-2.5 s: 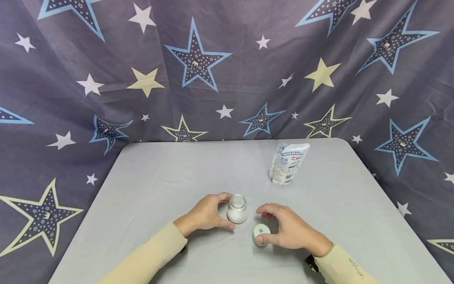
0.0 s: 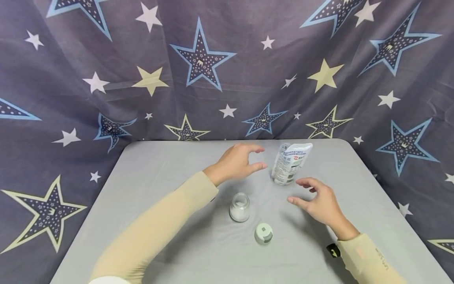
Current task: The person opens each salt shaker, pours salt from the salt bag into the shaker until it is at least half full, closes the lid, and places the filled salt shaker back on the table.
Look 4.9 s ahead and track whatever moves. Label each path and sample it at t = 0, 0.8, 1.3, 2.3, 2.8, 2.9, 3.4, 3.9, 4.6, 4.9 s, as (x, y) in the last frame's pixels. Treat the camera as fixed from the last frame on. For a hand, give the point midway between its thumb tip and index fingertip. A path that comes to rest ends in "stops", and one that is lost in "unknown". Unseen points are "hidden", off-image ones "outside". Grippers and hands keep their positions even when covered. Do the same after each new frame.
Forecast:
white printed salt bag: (290, 163) (290, 163) (290, 163) (290, 162) (292, 164) (292, 164) (288, 166) (282, 167) (278, 173) (275, 175)
left hand: (260, 157) (277, 150) (285, 146) (284, 150) (285, 152) (285, 153) (280, 152) (271, 151) (259, 160) (252, 164)
right hand: (286, 189) (290, 177) (290, 174) (284, 172) (278, 175) (277, 175) (276, 177) (275, 177) (274, 188) (274, 190)

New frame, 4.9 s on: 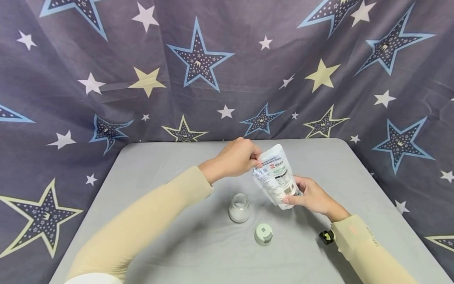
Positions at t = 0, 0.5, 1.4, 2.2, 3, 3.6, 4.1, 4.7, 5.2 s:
white printed salt bag: (277, 177) (273, 183) (269, 186) (268, 187) (266, 187) stops
left hand: (253, 166) (244, 174) (237, 181) (234, 184) (232, 187) stops

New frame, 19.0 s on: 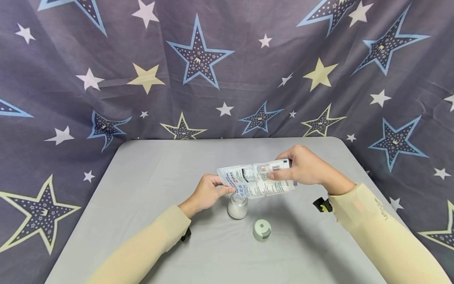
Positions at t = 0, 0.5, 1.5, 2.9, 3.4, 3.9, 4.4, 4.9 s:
right hand: (265, 175) (265, 175) (264, 175) (266, 176) (267, 177) (268, 178) (271, 181) (273, 186)

